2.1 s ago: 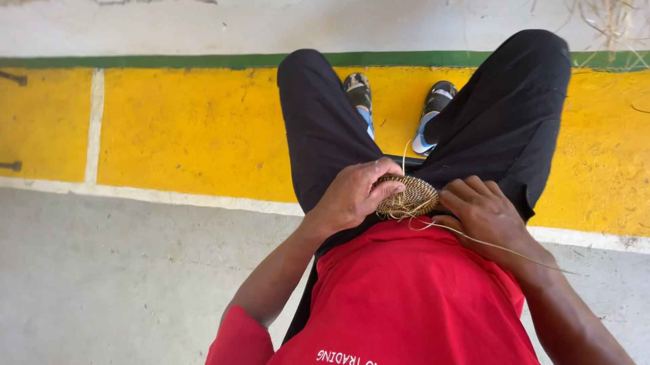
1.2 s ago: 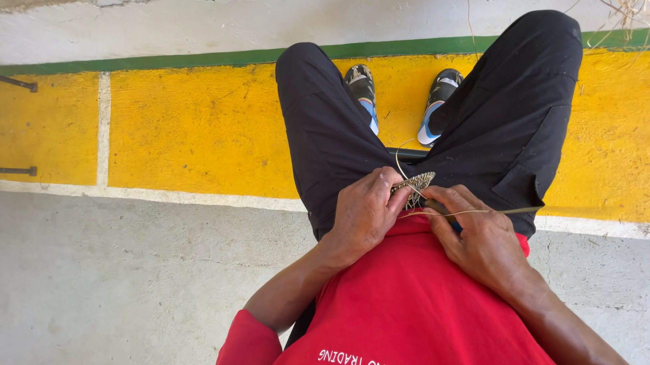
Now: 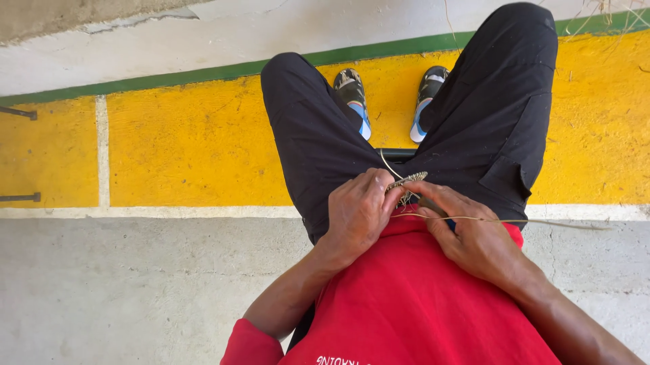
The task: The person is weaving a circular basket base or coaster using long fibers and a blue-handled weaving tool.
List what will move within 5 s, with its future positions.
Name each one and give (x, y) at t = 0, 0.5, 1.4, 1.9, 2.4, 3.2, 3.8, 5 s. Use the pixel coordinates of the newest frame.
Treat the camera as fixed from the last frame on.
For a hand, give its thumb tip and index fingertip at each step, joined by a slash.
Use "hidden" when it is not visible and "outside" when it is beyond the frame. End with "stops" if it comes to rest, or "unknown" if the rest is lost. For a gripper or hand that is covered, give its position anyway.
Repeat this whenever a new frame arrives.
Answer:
round woven coaster: (406, 186) (393, 184) (395, 187) (402, 189) (401, 189) (402, 190) (386, 176) (389, 203)
blue-handled awl: (434, 210) (435, 200) (438, 208) (437, 213) (433, 214) (434, 218) (446, 215) hidden
thin tan fiber strand: (503, 221) (500, 213) (509, 219) (465, 218) (495, 250) (495, 249) (461, 146) (461, 276)
left hand: (403, 189)/(389, 184) (402, 186)/(389, 162) (402, 195)/(400, 183) (400, 200)/(400, 185) (401, 198)/(401, 182) (401, 201)/(401, 184) (377, 162)/(380, 155) (389, 210)/(374, 192)
right hand: (420, 217)/(412, 183) (419, 206)/(414, 181) (419, 212)/(415, 183) (416, 215)/(415, 191) (417, 217)/(414, 189) (417, 220)/(414, 190) (446, 226)/(446, 208) (411, 218)/(412, 208)

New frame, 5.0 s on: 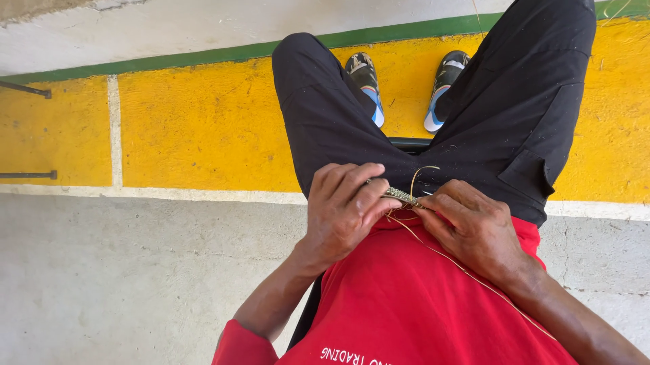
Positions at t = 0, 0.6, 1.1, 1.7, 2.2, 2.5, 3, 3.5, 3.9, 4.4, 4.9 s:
round woven coaster: (400, 197) (405, 194) (416, 194) (416, 190) (419, 191) (419, 190) (416, 193) (409, 194) (414, 199) (415, 194) (417, 193)
thin tan fiber strand: (472, 276) (469, 274) (471, 273) (470, 269) (473, 272) (493, 266) (500, 279) (493, 272) (471, 265) (473, 270) (478, 271)
left hand: (399, 204)/(384, 186) (391, 186)/(405, 176) (404, 184)/(420, 176) (406, 177)/(427, 169) (410, 181)/(430, 168) (412, 183)/(433, 166) (414, 186)/(428, 164) (401, 183)/(426, 162) (398, 191)/(430, 187) (410, 177)/(419, 163) (416, 182)/(417, 176)
right hand: (422, 213)/(423, 202) (426, 203)/(427, 192) (441, 156)/(436, 177) (448, 187)/(446, 176) (441, 193)/(448, 188) (436, 188)/(443, 186) (430, 180)/(436, 176) (423, 182)/(430, 182) (431, 186)/(421, 180) (450, 139)/(437, 135) (442, 162)/(437, 174)

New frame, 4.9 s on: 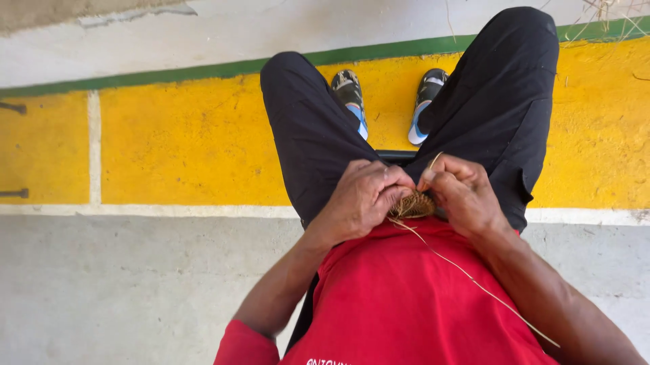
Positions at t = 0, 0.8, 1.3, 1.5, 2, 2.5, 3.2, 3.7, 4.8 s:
thin tan fiber strand: (472, 280) (482, 280) (490, 270) (487, 282) (500, 262) (488, 271) (489, 268) (494, 266) (468, 273)
left hand: (409, 194)/(410, 188) (401, 188)/(421, 185) (397, 188)/(417, 181) (403, 189)/(416, 188) (399, 178)/(402, 170) (408, 185)/(408, 181) (399, 185)/(420, 177) (397, 185)/(419, 180) (400, 191)/(397, 190)
right hand: (432, 174)/(428, 187) (424, 205)/(430, 196) (423, 208)/(421, 185) (425, 188)/(412, 177) (427, 156)/(416, 160) (427, 163)/(425, 173) (425, 195)/(426, 188) (424, 195)/(437, 170) (414, 187)/(406, 190)

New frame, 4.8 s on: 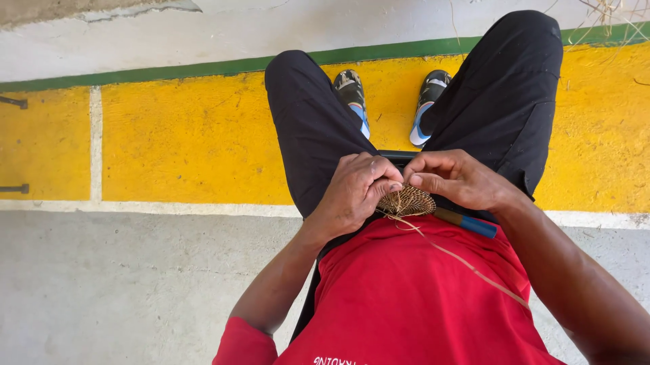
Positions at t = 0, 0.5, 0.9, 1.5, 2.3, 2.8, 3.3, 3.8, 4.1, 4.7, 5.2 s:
round woven coaster: (406, 201) (404, 202) (401, 196) (395, 186) (386, 187) (385, 191) (390, 194) (377, 188) (368, 159) (376, 193) (356, 178)
blue-handled awl: (464, 221) (464, 221) (464, 221) (464, 221) (464, 221) (446, 207) (436, 212) (416, 202) (392, 138) (412, 162) (393, 138)
thin tan fiber strand: (467, 265) (477, 272) (486, 248) (488, 237) (488, 237) (470, 198) (446, 224) (443, 203) (441, 171) (439, 114) (401, 102)
left hand: (400, 185)/(397, 183) (399, 191)/(399, 186) (385, 188)/(404, 170) (389, 183)/(389, 161) (379, 173)/(377, 170) (382, 178)/(379, 171) (390, 190)/(386, 180) (374, 183)/(373, 173) (349, 137)/(349, 132) (374, 154)/(370, 137) (335, 139)/(332, 131)
right hand: (414, 181)/(406, 185) (410, 179)/(412, 187) (408, 183)/(405, 177) (409, 176)/(407, 167) (432, 179)/(434, 165) (441, 217)/(435, 188) (423, 218)/(418, 186) (403, 212)/(403, 179) (451, 77)/(441, 76) outside outside

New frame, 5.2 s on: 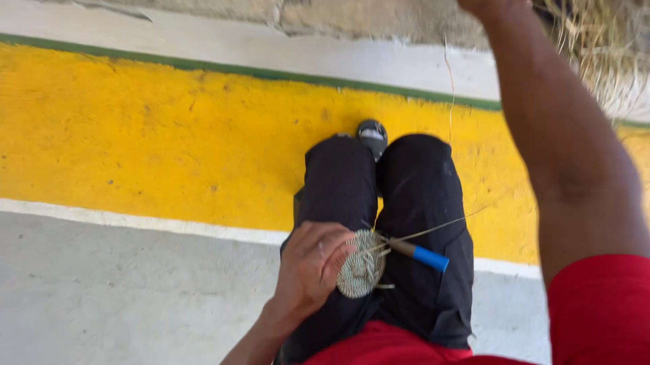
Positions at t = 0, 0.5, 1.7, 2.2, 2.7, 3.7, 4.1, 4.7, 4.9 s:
round woven coaster: (359, 264) (382, 258) (390, 296) (395, 320) stops
blue-handled awl: (417, 253) (445, 255) (447, 296) stops
small wooden-handled knife: hidden hidden (370, 287) (370, 298) (365, 304) (623, 201) (593, 214) (531, 123) (489, 35)
thin tan fiber strand: (437, 228) (446, 231) (359, 223) (433, 243) (341, 280) (489, 239) (360, 82) (363, 11) outside
left hand: (356, 251)/(352, 238) (386, 248)/(374, 233) (355, 274)/(347, 271) (360, 312)/(352, 308) (342, 280)/(339, 276) (395, 317)/(366, 325) (371, 157)/(361, 173) (378, 19)/(373, 30) (387, 88)/(380, 85)
right hand: (469, 6)/outside (557, 205)/(555, 187) (384, 295)/(383, 294) (388, 306)/(384, 310) (380, 312)/(382, 302) (559, 186)/(540, 206) (588, 193)/(561, 200) (500, 122)/(491, 130) (478, 42)/(476, 41)

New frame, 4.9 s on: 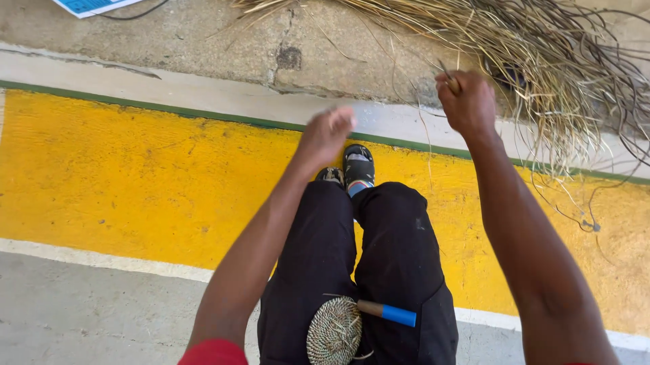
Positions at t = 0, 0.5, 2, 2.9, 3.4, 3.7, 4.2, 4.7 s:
round woven coaster: (334, 331) (328, 333) (338, 328) (330, 328) (332, 333) (335, 348) stops
small wooden-handled knife: (450, 80) hidden (534, 65) (529, 134) (527, 178) (469, 255) hidden hidden
long pale fiber strand: hidden hidden hidden (409, 117) (478, 146) (423, 227) (383, 161) outside
left hand: (357, 122)/(354, 119) (356, 294)/(353, 280) (357, 291)/(356, 282) (356, 286)/(354, 277) (355, 284)/(354, 278) (389, 264)/(389, 247) (271, 170)/(277, 167) outside
right hand: (441, 85)/(440, 84) (438, 67)/(440, 67) (512, 79)/(509, 89) (425, 131)/(432, 129) (488, 180)/(482, 179) (439, 245)/(434, 238) (495, 170)/(488, 176) (532, 138)/(527, 141)

